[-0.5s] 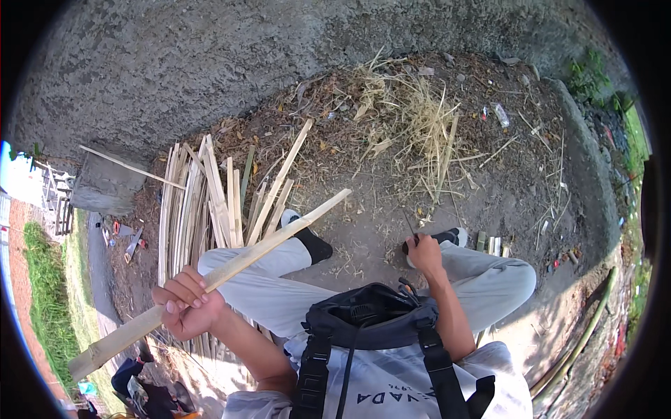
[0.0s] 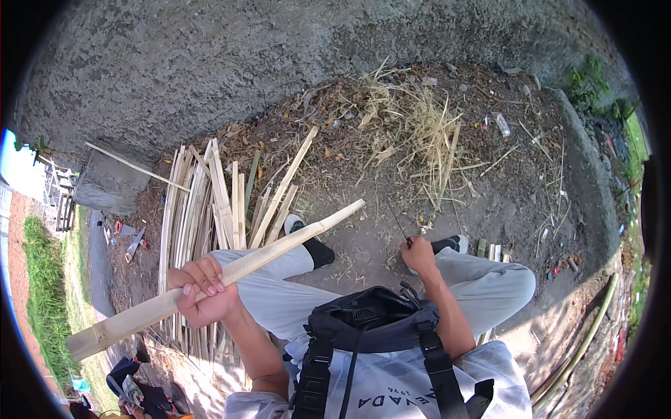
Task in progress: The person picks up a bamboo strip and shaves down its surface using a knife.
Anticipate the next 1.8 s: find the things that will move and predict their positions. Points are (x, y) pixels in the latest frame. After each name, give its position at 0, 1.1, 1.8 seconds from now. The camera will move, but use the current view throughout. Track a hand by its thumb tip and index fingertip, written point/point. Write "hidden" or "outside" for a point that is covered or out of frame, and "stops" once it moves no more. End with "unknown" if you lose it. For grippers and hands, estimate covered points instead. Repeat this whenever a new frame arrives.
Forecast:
long flat bamboo strip: (243, 266) (247, 124) (271, 104)
left hand: (187, 283)/(192, 289) (263, 103)/(273, 107) (305, 91)/(301, 99)

